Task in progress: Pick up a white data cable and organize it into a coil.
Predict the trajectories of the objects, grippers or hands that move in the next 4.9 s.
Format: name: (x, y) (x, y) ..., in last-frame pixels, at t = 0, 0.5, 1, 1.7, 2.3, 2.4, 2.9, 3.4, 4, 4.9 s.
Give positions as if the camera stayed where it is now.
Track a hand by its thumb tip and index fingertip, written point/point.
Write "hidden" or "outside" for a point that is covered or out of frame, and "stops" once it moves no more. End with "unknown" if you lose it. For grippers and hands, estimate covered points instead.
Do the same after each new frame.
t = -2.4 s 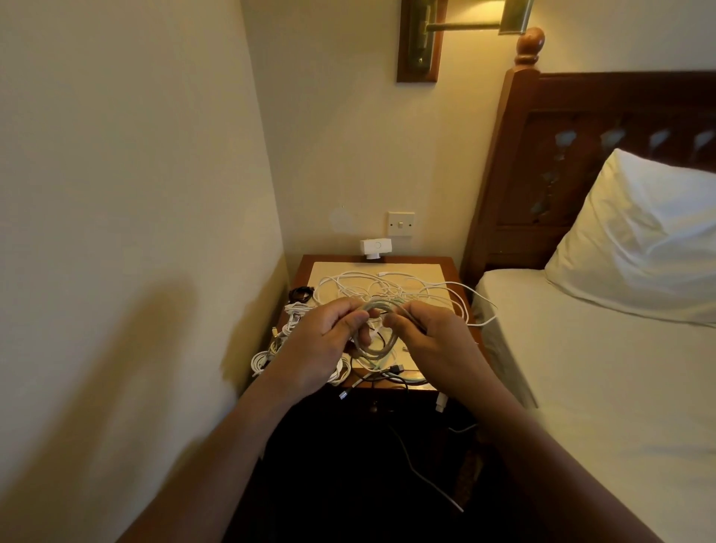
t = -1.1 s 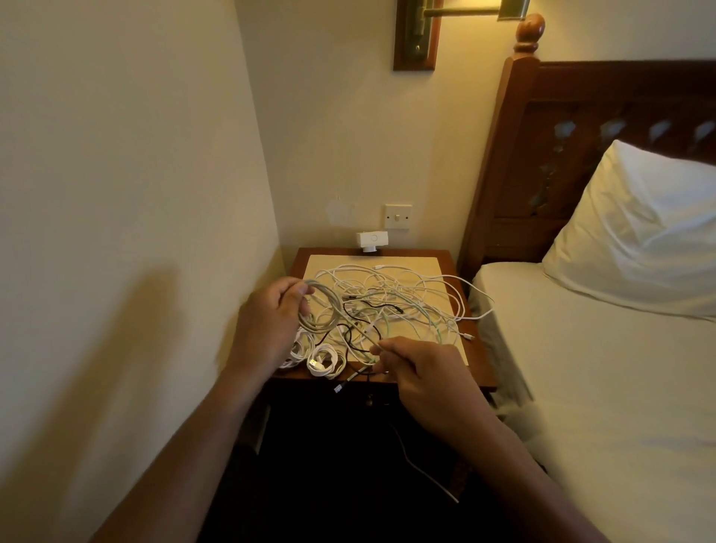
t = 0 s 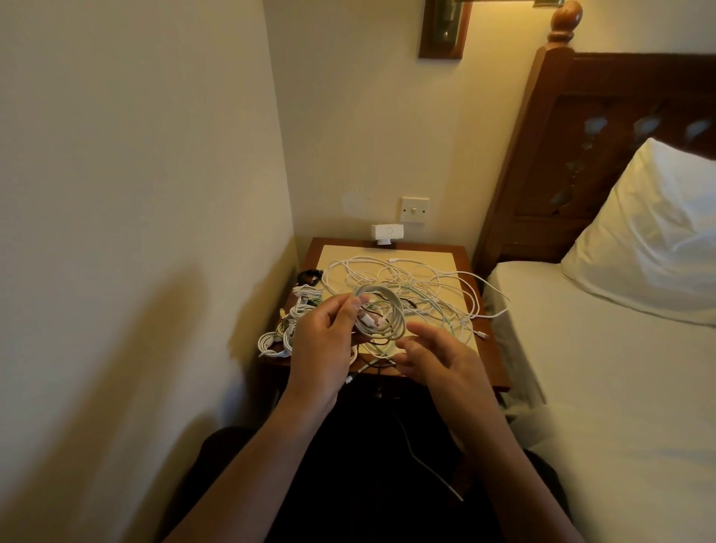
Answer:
off-white data cable: (379, 313) (395, 322) (386, 349) (391, 355) (388, 355) (387, 355) (391, 356) (392, 363) (385, 355) (377, 370)
left hand: (356, 294)/(372, 293) (371, 306)/(390, 306) (374, 315)/(373, 311) (386, 351)/(377, 317) (378, 335)/(383, 327) (377, 337)/(382, 327) (383, 338)/(388, 330) (381, 349)/(383, 338) (377, 338)/(381, 329) (375, 362)/(373, 343)
right hand: (407, 339)/(401, 324) (410, 339)/(411, 316) (395, 338)/(402, 324) (412, 325)/(397, 348) (411, 335)/(398, 315) (407, 337)/(400, 307) (412, 332)/(397, 326) (411, 329)/(398, 320) (393, 338)/(405, 318) (389, 371)/(384, 365)

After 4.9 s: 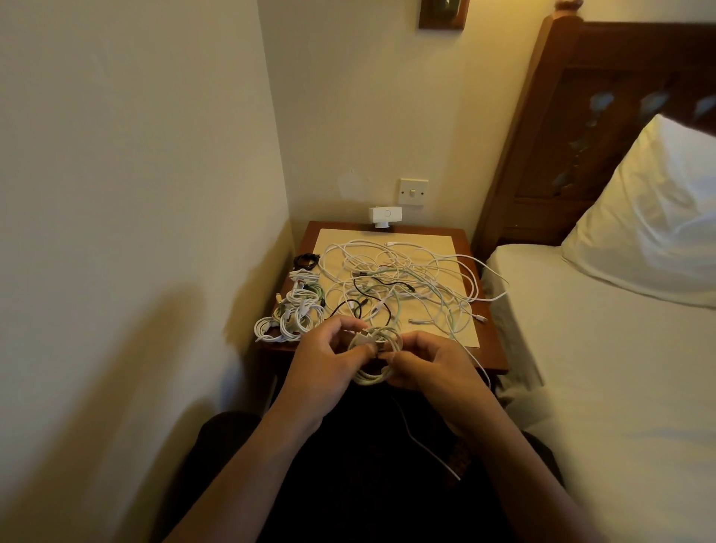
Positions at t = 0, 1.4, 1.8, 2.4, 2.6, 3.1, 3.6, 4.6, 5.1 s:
off-white data cable: (375, 355) (347, 332) (337, 330) stops
white data cable: (453, 319) (453, 319) (453, 319) (500, 279) (522, 205) (527, 96) (491, 181) (427, 240) (468, 290)
left hand: (373, 347)/(371, 327) (342, 321)/(341, 312) (335, 319)/(318, 308) (353, 282)/(348, 268) (412, 236)/(406, 218) (491, 107)/(488, 123) (500, 167)/(486, 169) (399, 252)/(390, 269) (337, 290)/(318, 305)
right hand: (387, 356)/(382, 350) (400, 340)/(398, 318) (452, 327)/(453, 314) (518, 244)/(514, 247) (554, 161)/(544, 164) (621, 63)/(603, 71) (504, 199)/(482, 211) (463, 240)/(452, 265) (553, 296)/(549, 313)

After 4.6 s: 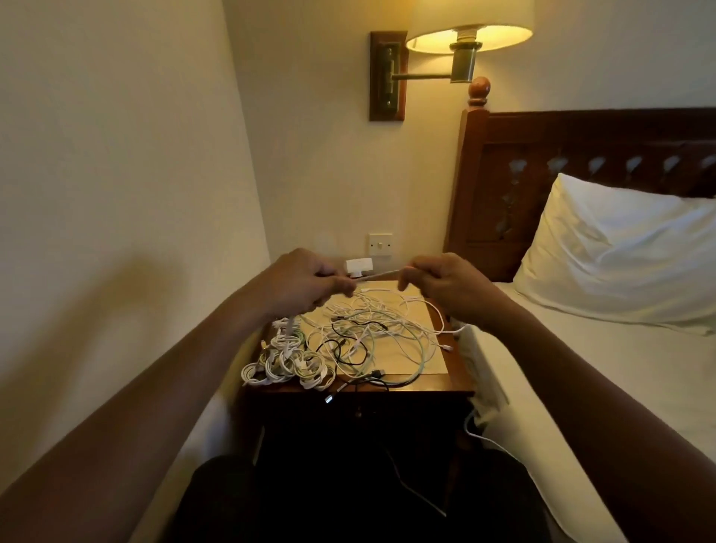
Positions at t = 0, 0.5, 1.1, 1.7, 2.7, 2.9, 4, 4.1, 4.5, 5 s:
white data cable: (380, 274) (424, 317) (415, 316) (335, 335) (323, 316) (338, 312) (352, 331) (350, 325) (349, 321) (345, 336)
left hand: (355, 282)/(350, 295) (312, 321)/(298, 334) (355, 330)/(351, 356) (336, 292)/(346, 271) (323, 274)/(337, 269) (332, 297)/(354, 309) (293, 333)/(281, 354) (278, 320)/(265, 343) (264, 317)/(258, 336) (325, 318)/(321, 348)
right hand: (403, 270)/(397, 289) (494, 317)/(493, 331) (390, 313)/(380, 324) (331, 365)/(331, 364) (328, 346)/(344, 362) (353, 291)/(358, 294) (436, 324)/(429, 334) (451, 324)/(445, 333) (453, 320)/(438, 336) (409, 379)/(401, 341)

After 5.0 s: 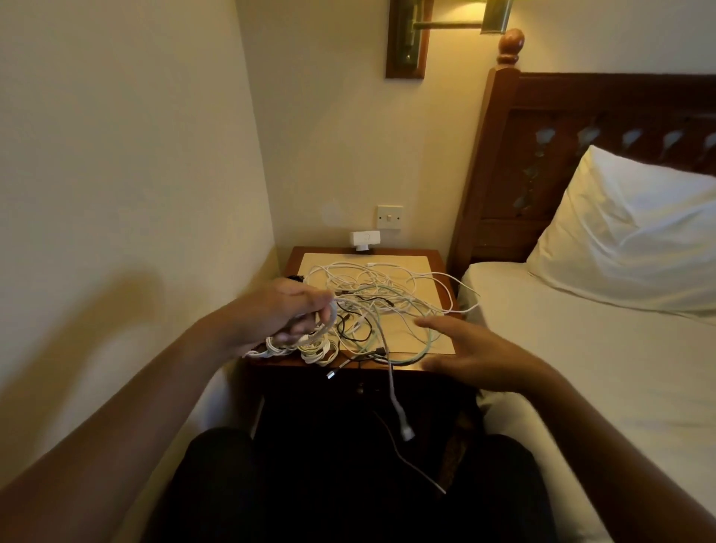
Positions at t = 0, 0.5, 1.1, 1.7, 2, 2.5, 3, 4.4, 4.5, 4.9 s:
white data cable: (352, 313) (335, 265) (331, 301) (340, 337) (368, 384) (361, 419) (363, 427) (362, 425) (365, 427) (366, 440)
left hand: (331, 293)/(325, 324) (305, 224)/(314, 246) (329, 267)/(345, 267) (321, 306)/(332, 329) (352, 353)/(368, 372) (348, 396)/(370, 410) (350, 408)/(372, 414) (354, 414)/(364, 416) (356, 415)/(368, 417) (350, 429)/(357, 420)
right hand: (419, 361)/(410, 320) (374, 321)/(350, 313) (337, 358)/(331, 363) (374, 354)/(356, 350) (386, 382)/(377, 372) (375, 416)/(360, 411) (362, 429)/(350, 412) (380, 436)/(374, 413) (382, 434)/(377, 414) (376, 431)/(364, 438)

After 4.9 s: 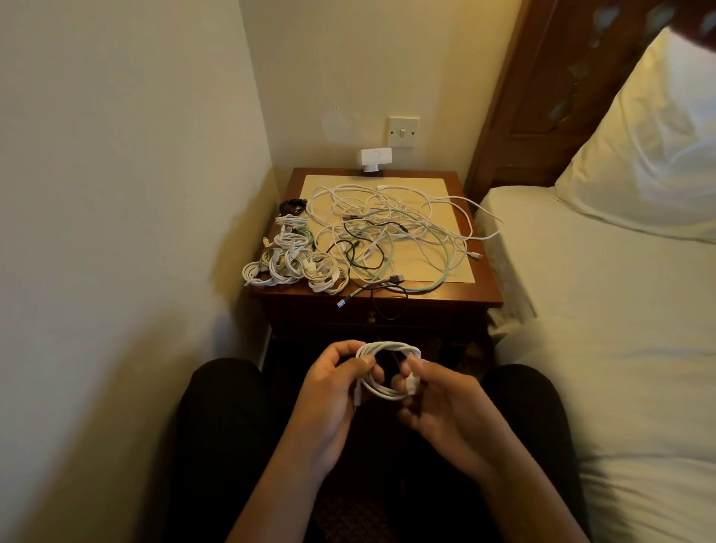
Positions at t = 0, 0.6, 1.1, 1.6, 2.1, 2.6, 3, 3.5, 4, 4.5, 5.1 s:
white data cable: (388, 371) (384, 381) (374, 360) (380, 357) (373, 342) (309, 249) (306, 253) stops
thin white data cable: (417, 233) (417, 233) (417, 233) (417, 233) (417, 233) (417, 233) (417, 233) (406, 206) (444, 46) outside (416, 42)
left hand: (370, 360)/(377, 351) (386, 367)/(386, 354) (348, 337)/(365, 332) (351, 345)/(360, 335) (362, 328)/(369, 313) (312, 242)/(307, 237) (307, 249)/(296, 240) (329, 237)/(330, 230) (377, 130)/(372, 122) (440, 71)/(446, 92) outside
right hand: (400, 363)/(386, 369) (406, 383)/(384, 348) (404, 362)/(388, 353) (401, 359)/(398, 343) (400, 338)/(393, 320) (420, 309)/(413, 293) (426, 276)/(419, 267) (411, 199)/(408, 202) (476, 1)/outside outside (478, 128)/(477, 89)

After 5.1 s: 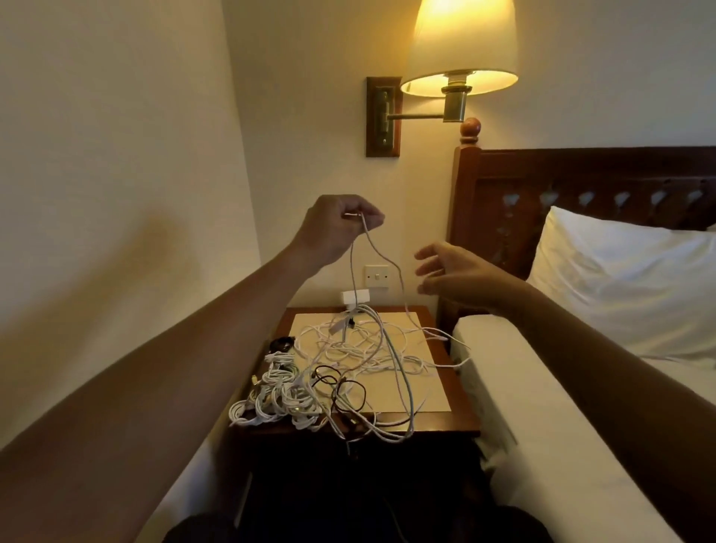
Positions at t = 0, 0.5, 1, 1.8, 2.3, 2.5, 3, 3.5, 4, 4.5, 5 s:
thin white data cable: (365, 241) (381, 265) (412, 262) (467, 270) (445, 250) (450, 256) (429, 346) (475, 355) (471, 343) (491, 366) (499, 384)
left hand: (378, 220)/(382, 218) (386, 246)/(389, 239) (397, 333)/(398, 315) (348, 312)/(330, 294) (420, 304)/(421, 306) (370, 280)/(374, 283) (313, 289)/(315, 292) (446, 407)/(438, 390) (477, 400)/(449, 387) (431, 387)/(438, 383) (448, 400)/(443, 406)
right hand: (415, 289)/(412, 263) (375, 269)/(373, 268) (408, 258)/(399, 268) (474, 247)/(462, 264) (442, 235)/(436, 246) (461, 270)/(454, 268) (509, 363)/(511, 367) (484, 322)/(485, 325) (489, 324)/(486, 329) (512, 352)/(516, 355) (545, 382)/(541, 381)

